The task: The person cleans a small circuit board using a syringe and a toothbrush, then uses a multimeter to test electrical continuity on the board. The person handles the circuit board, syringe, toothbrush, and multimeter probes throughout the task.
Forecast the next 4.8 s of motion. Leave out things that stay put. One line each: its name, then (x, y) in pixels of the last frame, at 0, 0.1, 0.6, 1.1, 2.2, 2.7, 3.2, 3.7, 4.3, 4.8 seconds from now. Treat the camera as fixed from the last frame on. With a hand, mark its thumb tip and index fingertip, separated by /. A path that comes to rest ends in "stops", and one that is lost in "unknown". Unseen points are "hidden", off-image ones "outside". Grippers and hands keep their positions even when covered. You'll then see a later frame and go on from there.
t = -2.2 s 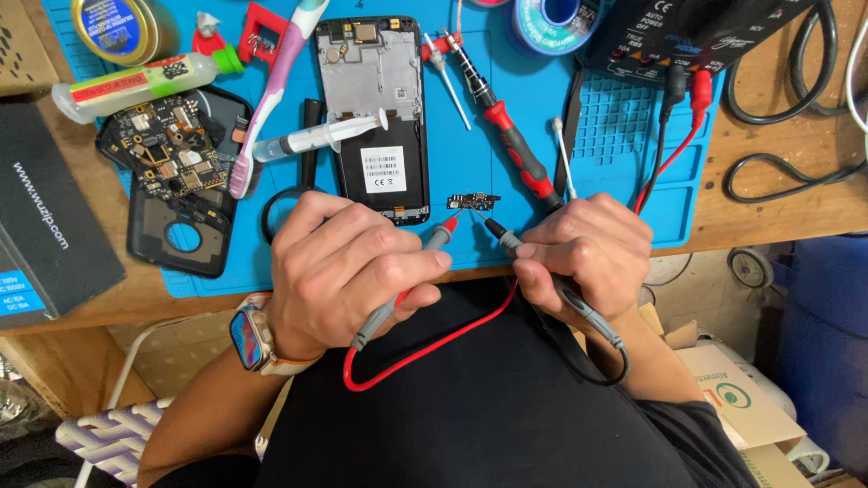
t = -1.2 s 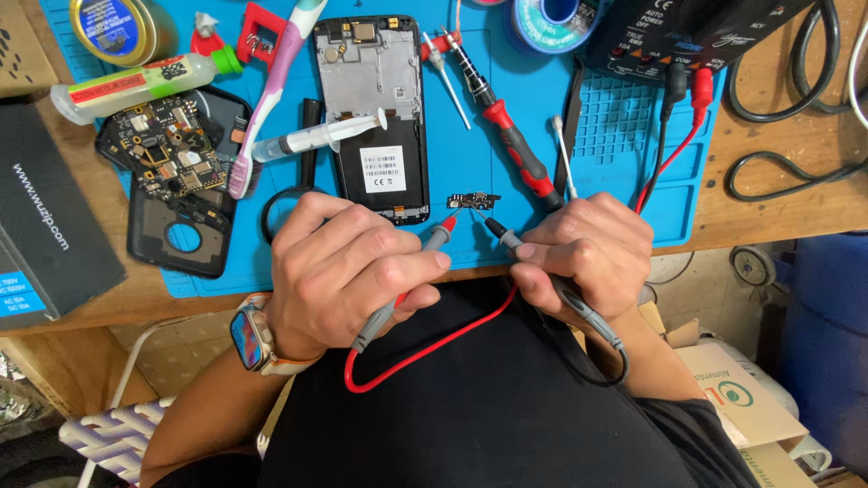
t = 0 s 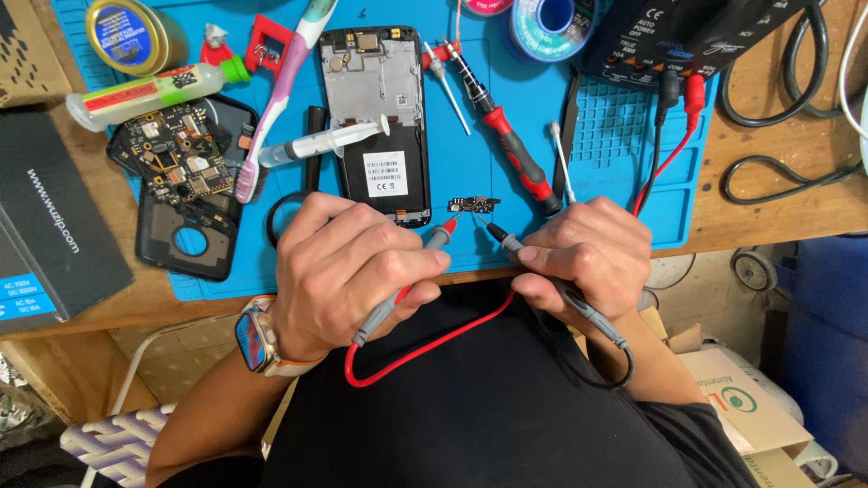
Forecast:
red and grey multimeter probe: (406, 278) (406, 277) (406, 283) (409, 280) (408, 303) (407, 300) (409, 294) (409, 291) (409, 298) (405, 300)
left hand: (440, 291)/(444, 256) (438, 292)/(442, 257) (437, 298)/(442, 262) (441, 296)/(445, 258) (444, 315)/(442, 287) (443, 311)/(436, 288) (445, 298)/(446, 278) (446, 300)/(441, 276) (450, 309)/(442, 287) (449, 311)/(434, 288)
right hand: (519, 280)/(531, 260) (520, 284)/(528, 259) (518, 272)/(529, 260) (521, 262)/(530, 258) (510, 274)/(520, 272) (506, 276)/(520, 272) (512, 249)/(533, 247) (506, 271)/(520, 250) (504, 274)/(516, 257) (500, 274)/(511, 255)

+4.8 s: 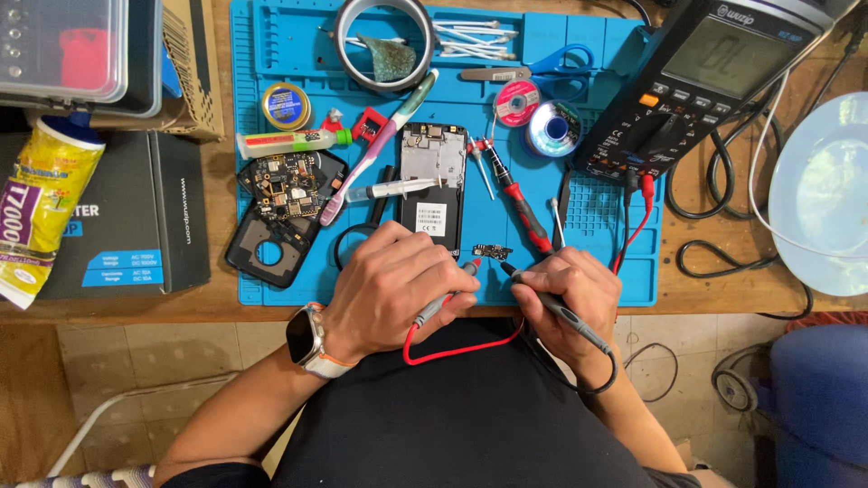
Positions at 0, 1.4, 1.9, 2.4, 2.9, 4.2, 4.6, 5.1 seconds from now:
left hand: (481, 297)/(467, 288) (477, 297)/(467, 289) (479, 295)/(470, 291) (478, 301)/(464, 297) (477, 297)/(472, 287) (482, 292)/(479, 286) stops

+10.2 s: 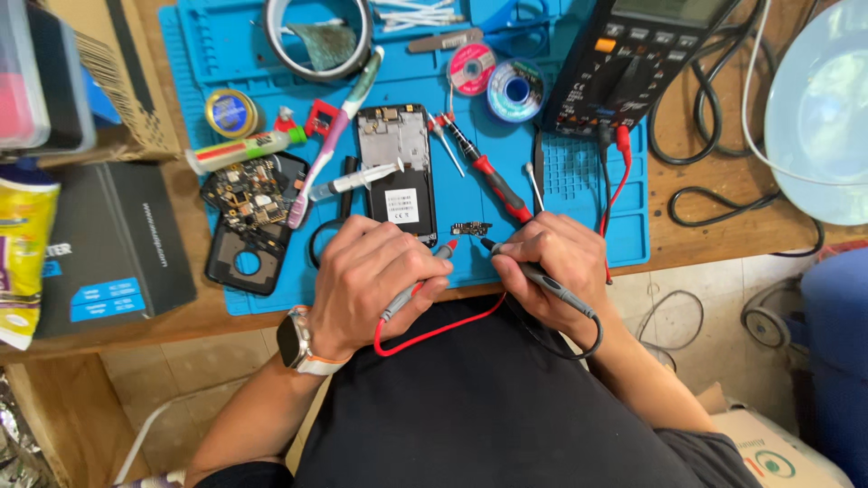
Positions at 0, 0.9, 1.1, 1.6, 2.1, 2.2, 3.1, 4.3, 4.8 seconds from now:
red and grey multimeter probe: (419, 279) (420, 278) (421, 276) (422, 279) (405, 265) (408, 262) (538, 293) (531, 287) (529, 287)
black and grey multimeter probe: (538, 277) (537, 275) (537, 276) (556, 284) (546, 246) (545, 247) (587, 256) (577, 254) (575, 254)
left hand: (447, 280)/(448, 272) (446, 277)/(448, 271) (452, 275)/(450, 268) (451, 282)/(455, 268) (425, 276)/(436, 250) (430, 273)/(440, 247) (478, 230)/(479, 209) (482, 233)/(466, 207) (469, 228)/(458, 215)
right hand: (494, 257)/(503, 253) (496, 259)/(499, 253) (496, 259)/(500, 251) (513, 267)/(517, 261) (517, 246)/(500, 230) (509, 240)/(503, 235) (527, 264)/(556, 256) (519, 263)/(547, 251) (516, 263)/(545, 250)

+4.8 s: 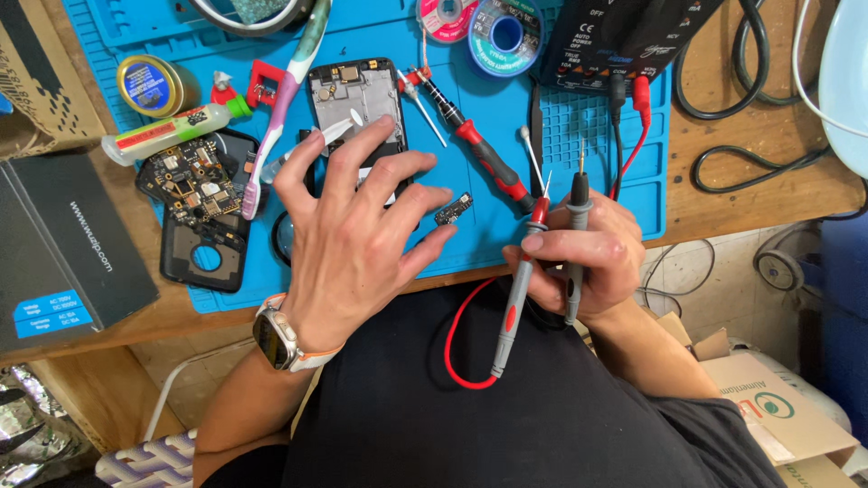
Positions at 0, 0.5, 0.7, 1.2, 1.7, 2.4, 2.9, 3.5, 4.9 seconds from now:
red and grey multimeter probe: (522, 283) (476, 279) (458, 295) (409, 275) (408, 270) stops
black and grey multimeter probe: (576, 244) (540, 239) (527, 251) (537, 271) (534, 271) (533, 269) (535, 270) (534, 266) (544, 240)
left hand: (451, 214)/(437, 201) (477, 234)/(465, 230) (471, 270)/(481, 267) (444, 266)/(420, 251) (446, 255)/(418, 246) (442, 252)/(415, 245) stops
right hand: (507, 254)/(541, 239) (484, 256)/(490, 229) (480, 266)/(475, 236) (513, 253)/(525, 250) (515, 241)/(517, 252) (514, 239)/(519, 247) (517, 238)/(521, 248) (506, 249)/(512, 251) (509, 233)/(520, 222)

